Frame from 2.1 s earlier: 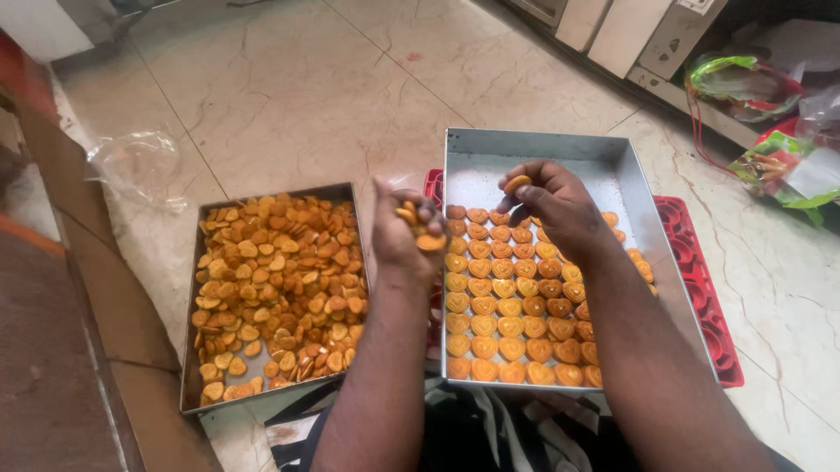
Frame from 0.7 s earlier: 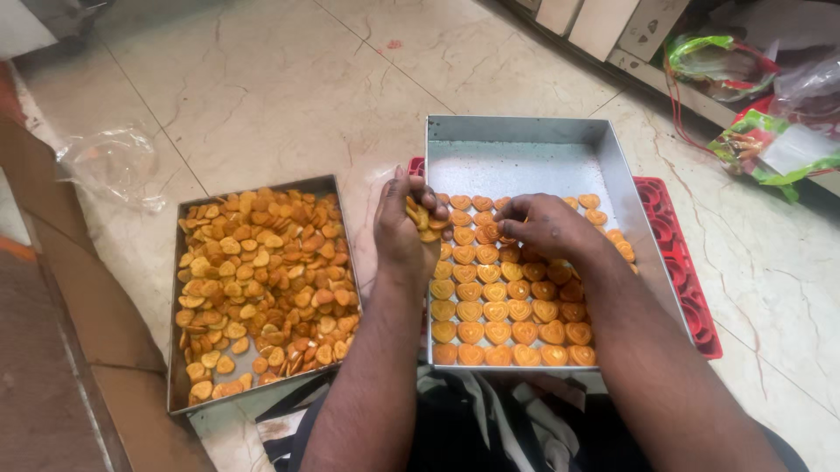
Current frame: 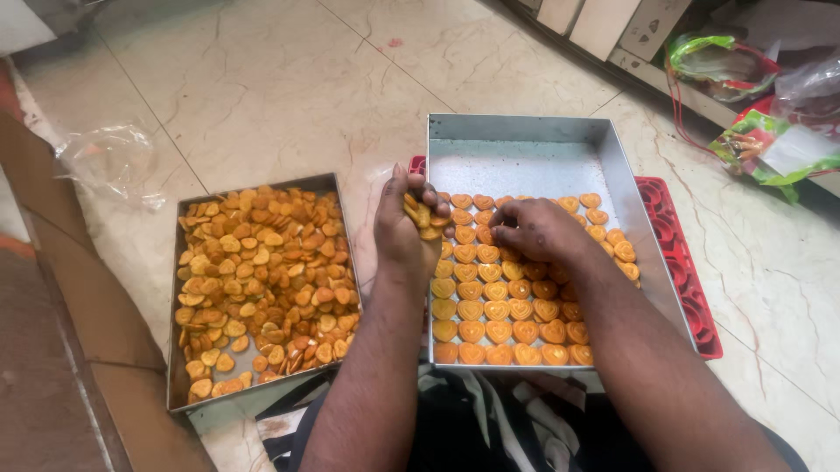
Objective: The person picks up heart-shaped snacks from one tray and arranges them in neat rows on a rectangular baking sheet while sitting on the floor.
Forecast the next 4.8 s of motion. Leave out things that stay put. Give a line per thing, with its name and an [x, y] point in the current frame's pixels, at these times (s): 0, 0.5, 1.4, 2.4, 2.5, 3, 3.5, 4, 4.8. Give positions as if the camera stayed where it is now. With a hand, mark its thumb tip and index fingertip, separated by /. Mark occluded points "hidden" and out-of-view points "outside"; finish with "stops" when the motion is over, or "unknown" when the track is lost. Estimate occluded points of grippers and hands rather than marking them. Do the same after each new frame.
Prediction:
handful of heart-shaped snacks: [423, 218] [439, 222] hidden hidden hidden hidden hidden hidden [452, 232]
orange heart-shaped snack: hidden [458, 202] [518, 220] hidden hidden hidden hidden hidden hidden
orange heart-shaped snack: hidden hidden hidden hidden hidden [495, 202] [534, 227] [531, 232] hidden
left hand: [391, 170]/[415, 183] [423, 175]/[439, 187] [473, 299]/[457, 279] [453, 280]/[449, 279] [452, 279]/[447, 277] [488, 210]/[482, 213] [469, 193]/[461, 201] [467, 203]/[452, 189] [425, 180]/[458, 182]
right hand: [495, 233]/[496, 224] [460, 221]/[469, 208] [522, 221]/[523, 210] [515, 232]/[513, 221] [515, 224]/[511, 213] [503, 208]/[496, 202] [542, 224]/[537, 215] [539, 228]/[533, 220] [467, 219]/[470, 190]

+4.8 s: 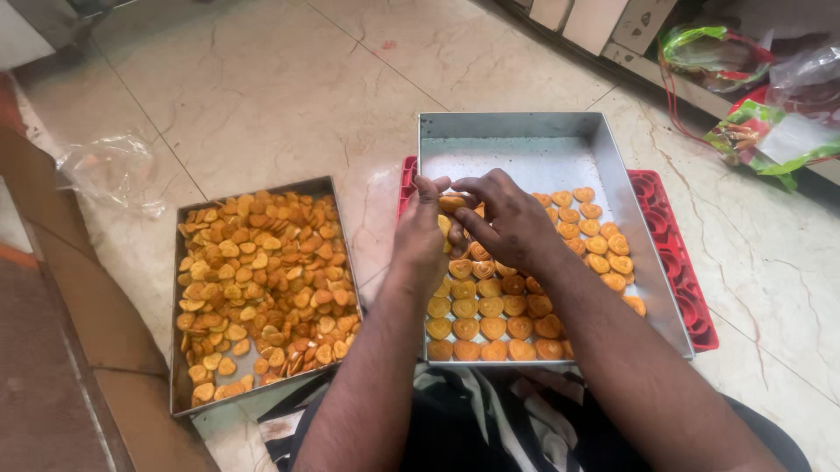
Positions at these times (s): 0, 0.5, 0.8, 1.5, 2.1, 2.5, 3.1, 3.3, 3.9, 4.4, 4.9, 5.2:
orange heart-shaped snack: [451, 203] [475, 199] [475, 211] [548, 218] hidden hidden hidden hidden hidden hidden hidden hidden
orange heart-shaped snack: hidden hidden hidden hidden hidden hidden hidden [545, 224] [580, 207] [568, 222] [565, 227] [563, 228]
left hand: [414, 179]/[448, 181] [455, 192]/[456, 203] [461, 194]/[461, 202] [479, 207]/[476, 218] [463, 191]/[457, 200] [421, 178]/[454, 194] [435, 194]/[468, 192] [471, 194]/[482, 206] [499, 213]/[490, 227] [498, 213]/[489, 225] [498, 214]/[491, 224] [469, 194]/[465, 212]
right hand: [458, 217]/[459, 188] [472, 210]/[475, 186] [481, 220]/[468, 199] [551, 218]/[547, 208] [548, 227]/[543, 219] [524, 231]/[526, 216] [470, 261]/[476, 237] [526, 225]/[544, 215] [579, 211]/[583, 202] [574, 227]/[576, 214] stops

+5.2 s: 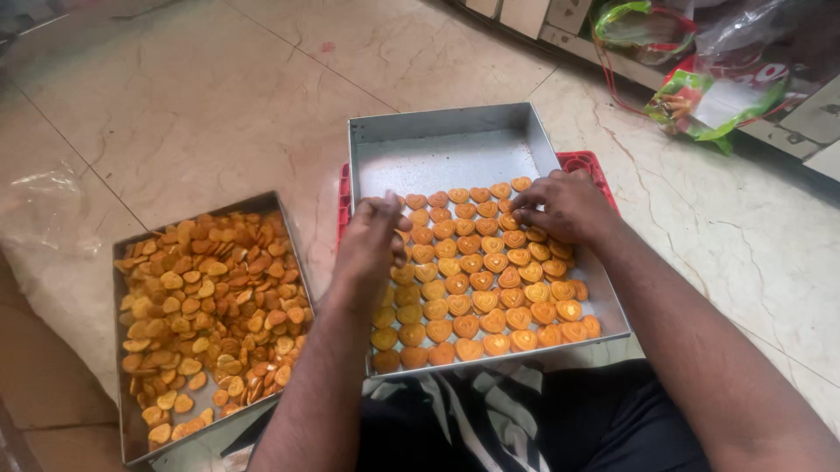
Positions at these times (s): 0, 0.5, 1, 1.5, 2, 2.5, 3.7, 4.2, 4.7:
orange heart-shaped snack: hidden [405, 258] [529, 193] [527, 204] hidden hidden hidden hidden hidden
left hand: [400, 201]/[402, 219] [328, 208]/[391, 197] [366, 198]/[405, 206] [383, 205]/[390, 209] [190, 214]/[191, 221] [250, 356]/[223, 366] [425, 212]/[426, 224] [416, 216]/[417, 226] [498, 262]/[496, 267]
right hand: [518, 217]/[517, 209] [412, 269]/[403, 242] [524, 193]/[526, 178] [536, 215]/[528, 209] [549, 204]/[548, 191] [574, 206]/[575, 186] [521, 289]/[521, 268] [512, 348]/[517, 330] [521, 304]/[519, 279]

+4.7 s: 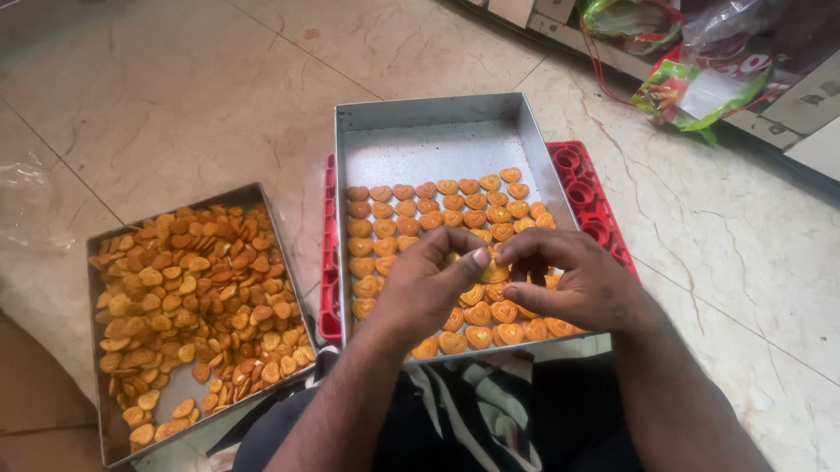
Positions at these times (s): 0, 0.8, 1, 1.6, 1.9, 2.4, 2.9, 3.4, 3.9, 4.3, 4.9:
handful of heart-shaped snacks: [483, 266] [422, 235] [421, 234] [418, 233] [415, 233] [414, 231] [358, 230] [307, 229] [315, 223] [332, 210] [357, 221]
orange heart-shaped snack: [499, 253] [537, 160] [537, 171] [535, 195] [538, 195] [539, 203] [538, 213] stops
left hand: [488, 249]/[485, 254] [449, 220]/[448, 230] [449, 219]/[447, 231] [446, 217]/[445, 232] [445, 214]/[442, 229] [441, 213]/[439, 228] [435, 210]/[435, 224] [304, 207]/[286, 185] [321, 186]/[314, 185] [355, 196]/[353, 197] [338, 186]/[344, 193]
right hand: [510, 291]/[508, 266] [545, 161]/[537, 155] [535, 176]/[533, 165] [536, 195]/[536, 187] [539, 189]/[535, 182] [541, 192]/[538, 188] [544, 200]/[535, 189] [555, 202]/[548, 171] [551, 205]/[552, 172] [553, 205]/[550, 176] [557, 199]/[557, 179]

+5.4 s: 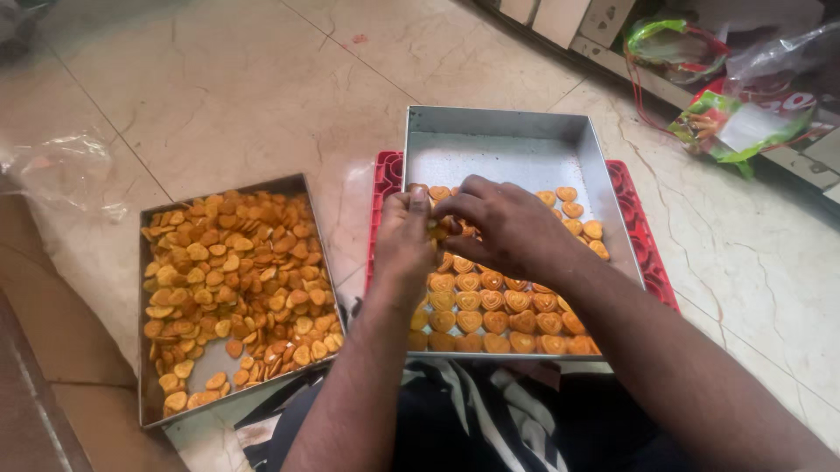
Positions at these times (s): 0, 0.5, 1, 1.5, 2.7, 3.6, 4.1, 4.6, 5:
handful of heart-shaped snacks: [437, 229] [400, 214] [399, 217] [399, 217] hidden [430, 236] [424, 234] [417, 230] [416, 217]
orange heart-shaped snack: hidden [456, 146] [441, 171] [434, 206] hidden hidden hidden hidden hidden
left hand: [415, 190]/[426, 202] [376, 184]/[390, 189] [374, 188]/[384, 193] [376, 185]/[384, 192] [424, 191]/[438, 193] [411, 184]/[420, 193] [406, 188]/[416, 196] [379, 184]/[407, 195] [378, 183]/[415, 189]
right hand: [450, 248]/[442, 217] [459, 152]/[455, 142] [446, 160]/[446, 159] [439, 199]/[437, 193] [441, 225]/[443, 204] [472, 214]/[470, 210] [467, 217]/[467, 208] [449, 213]/[447, 203] [424, 232]/[424, 210]

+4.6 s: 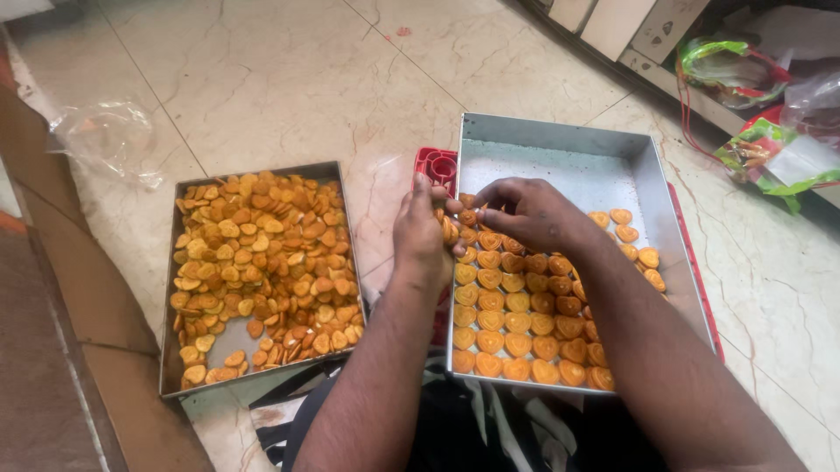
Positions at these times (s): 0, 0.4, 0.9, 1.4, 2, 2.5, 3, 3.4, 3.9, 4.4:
orange heart-shaped snack: hidden hidden hidden [469, 217] [541, 194] [516, 225] hidden hidden hidden hidden
orange heart-shaped snack: hidden hidden hidden hidden hidden hidden hidden hidden [471, 219] [547, 203]
left hand: [414, 178]/[440, 192] [416, 177]/[449, 186] [415, 174]/[452, 187] [446, 179]/[445, 192] [448, 180]/[451, 199] [459, 186]/[454, 200] [458, 186]/[454, 201] [405, 180]/[432, 187] [415, 182]/[456, 188] [436, 180]/[455, 194]
right hand: [482, 214]/[479, 204] [456, 231]/[457, 209] [457, 217]/[449, 208] [458, 236]/[456, 199] [537, 189]/[541, 175] [517, 224]/[517, 213] [515, 224]/[516, 217] [514, 214]/[515, 207] [469, 238]/[468, 220] [546, 206]/[559, 192]

